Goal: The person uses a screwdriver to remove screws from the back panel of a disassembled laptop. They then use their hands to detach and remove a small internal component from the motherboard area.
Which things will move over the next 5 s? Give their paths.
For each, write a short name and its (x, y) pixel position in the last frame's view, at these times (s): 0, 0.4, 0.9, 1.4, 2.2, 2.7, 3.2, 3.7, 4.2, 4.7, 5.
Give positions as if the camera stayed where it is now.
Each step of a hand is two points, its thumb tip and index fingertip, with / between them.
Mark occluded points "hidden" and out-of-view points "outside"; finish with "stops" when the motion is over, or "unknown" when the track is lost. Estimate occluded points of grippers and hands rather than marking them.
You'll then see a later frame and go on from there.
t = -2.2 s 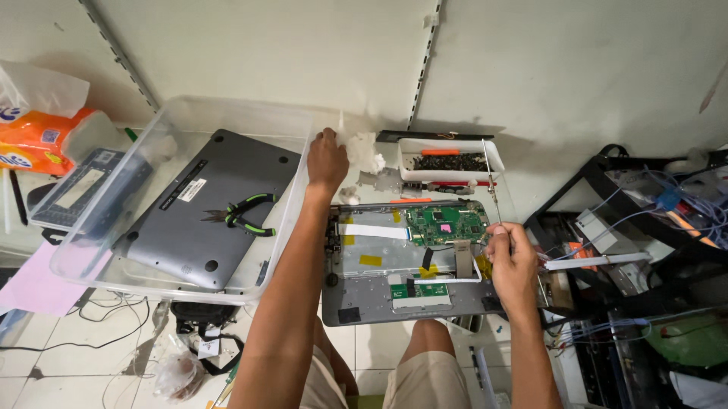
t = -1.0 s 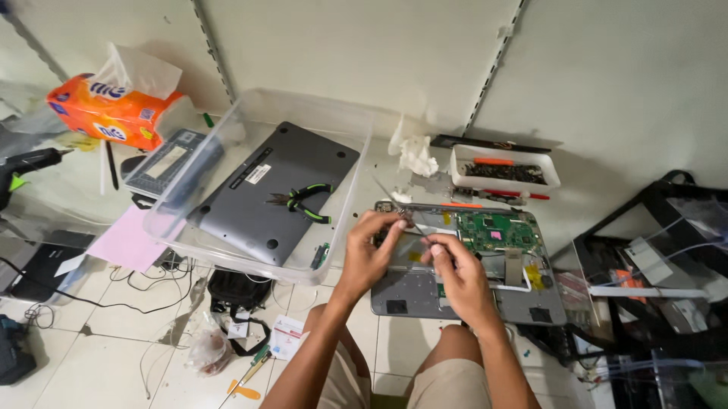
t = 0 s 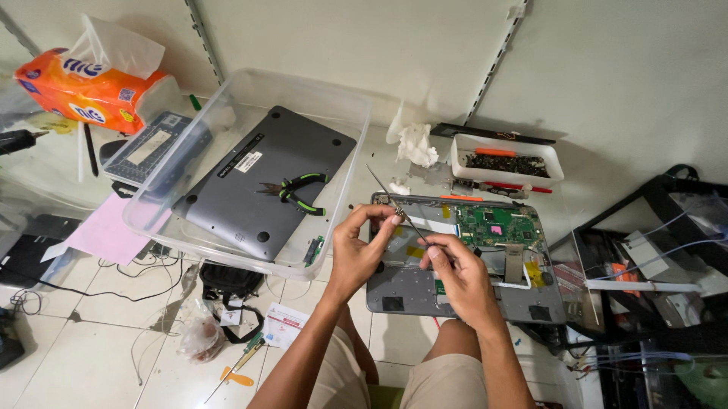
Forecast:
blue-handled screwdriver: (411, 224) (412, 224) (413, 227) (413, 225) (445, 236) (444, 257) (457, 259) (469, 256) (468, 230) (453, 222) (451, 220)
left hand: (398, 219)/(396, 212) (396, 217)/(395, 212) (398, 218)/(397, 212) (398, 219)/(396, 214) (386, 225)/(387, 230) (381, 220)/(385, 222) (390, 228)/(391, 226) (388, 223)/(394, 224) (411, 235)/(417, 214) (409, 239)/(410, 208) (409, 239)/(408, 210)
right hand: (434, 251)/(420, 243) (433, 252)/(423, 241) (433, 255)/(428, 242) (435, 252)/(424, 242) (463, 254)/(457, 246) (471, 285)/(463, 277) (487, 287)/(486, 268) (500, 273)/(504, 268) (491, 242)/(494, 238) (473, 225)/(477, 226) (472, 221)/(476, 222)

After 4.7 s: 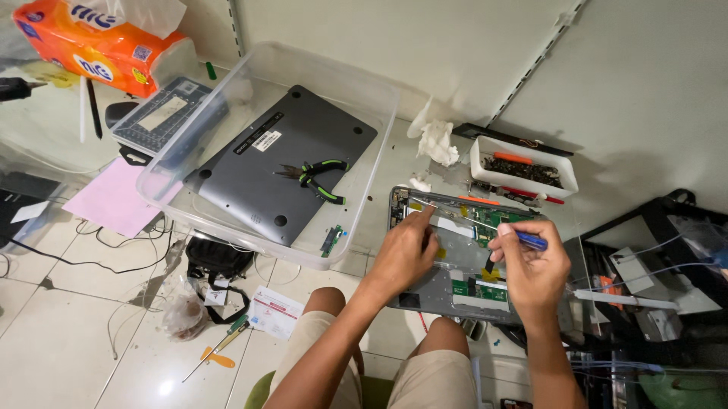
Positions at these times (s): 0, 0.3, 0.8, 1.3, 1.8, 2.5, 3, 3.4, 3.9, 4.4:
blue-handled screwdriver: (482, 224) (480, 222) (478, 219) (476, 212) (462, 182) (439, 158) (437, 158) (433, 154) stops
left hand: (430, 236)/(433, 205) (431, 236)/(431, 207) (429, 235)/(429, 205) (431, 235)/(429, 203) (427, 235)/(437, 215) (402, 227)/(403, 210) (402, 226)/(402, 199) stops
right hand: (504, 229)/(507, 230) (502, 224)/(505, 226) (498, 222)/(503, 221) (495, 213)/(501, 213) (473, 174)/(482, 155) (442, 127)/(481, 149) (422, 138)/(481, 143) (420, 141)/(462, 135) (433, 137)/(452, 128) (422, 133)/(479, 139)

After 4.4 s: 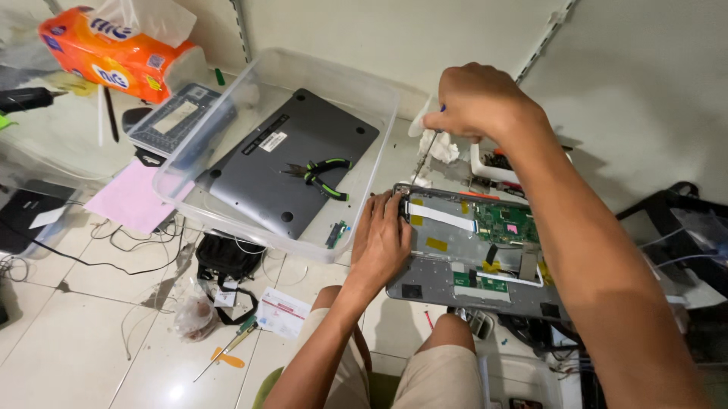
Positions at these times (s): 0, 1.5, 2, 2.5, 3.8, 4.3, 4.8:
blue-handled screwdriver: (430, 144) (622, 201) (560, 233) (573, 247) (570, 291) (546, 334) (551, 336)
wide gray ribbon cable: (528, 264) (528, 264) (528, 264) (528, 264) (528, 264) (525, 290) (532, 286)
left hand: (401, 219)/(399, 191) (408, 220)/(414, 196) (403, 218)/(411, 199) (464, 243)/(468, 220) (476, 257)/(477, 234) (476, 254)/(490, 237) (514, 253)/(511, 252)
right hand: (417, 129)/(471, 133) (612, 236)/(608, 217) (566, 247)/(560, 255) (576, 251)/(561, 259) (557, 262)/(549, 259) (531, 292)/(537, 285) (544, 288)/(550, 284)

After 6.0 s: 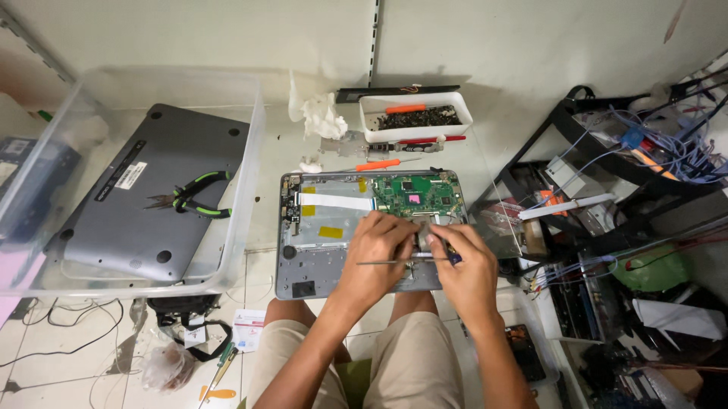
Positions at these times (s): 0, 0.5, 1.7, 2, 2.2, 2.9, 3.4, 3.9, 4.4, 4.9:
blue-handled screwdriver: (415, 260) (415, 261) (415, 260) (415, 260) (416, 259) (408, 254) (405, 261) (422, 245) (418, 248) (411, 251)
left hand: (409, 237)/(418, 232) (410, 243)/(418, 237) (408, 245)/(417, 237) (409, 246)/(419, 239) (408, 245)/(419, 237) (408, 253)/(419, 239) (407, 250)/(419, 230) (416, 254)/(420, 224) (410, 239)/(417, 230) (418, 221)/(413, 223)
right hand: (429, 236)/(428, 227) (432, 234)/(429, 225) (432, 234)/(429, 224) (433, 235)/(429, 225) (434, 234)/(429, 224) (431, 237)/(427, 227) (430, 238)/(423, 226) (433, 218)/(432, 211) (430, 216)/(432, 217) (435, 218)/(436, 223)

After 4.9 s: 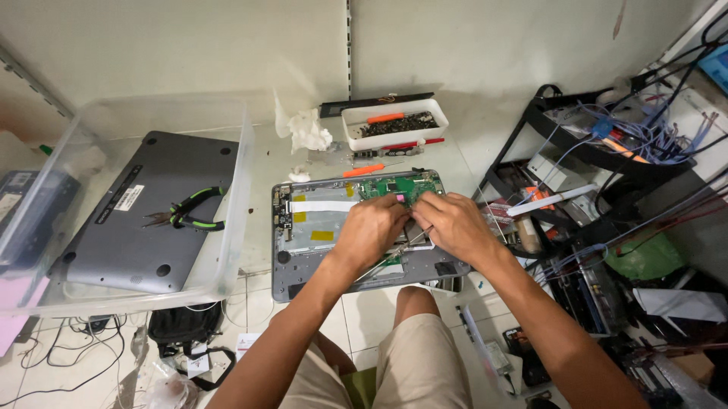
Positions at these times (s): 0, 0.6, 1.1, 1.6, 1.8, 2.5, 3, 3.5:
blue-handled screwdriver: (400, 248) (412, 209) (370, 147) (370, 163) (358, 147) (362, 152) (360, 170) (360, 170)
left hand: (404, 218)/(400, 221) (384, 215)/(389, 214) (350, 191)/(352, 185) (348, 191)/(352, 186) (314, 163)/(310, 157) (331, 171)/(331, 168) (329, 179)/(328, 176) (331, 183)/(328, 180)
right hand: (419, 213)/(420, 217) (436, 200)/(417, 198) (372, 139)/(370, 143) (368, 165)/(364, 161) (369, 148)/(365, 152) (373, 175)/(370, 174) (364, 197)/(372, 199) (384, 192)/(384, 190)

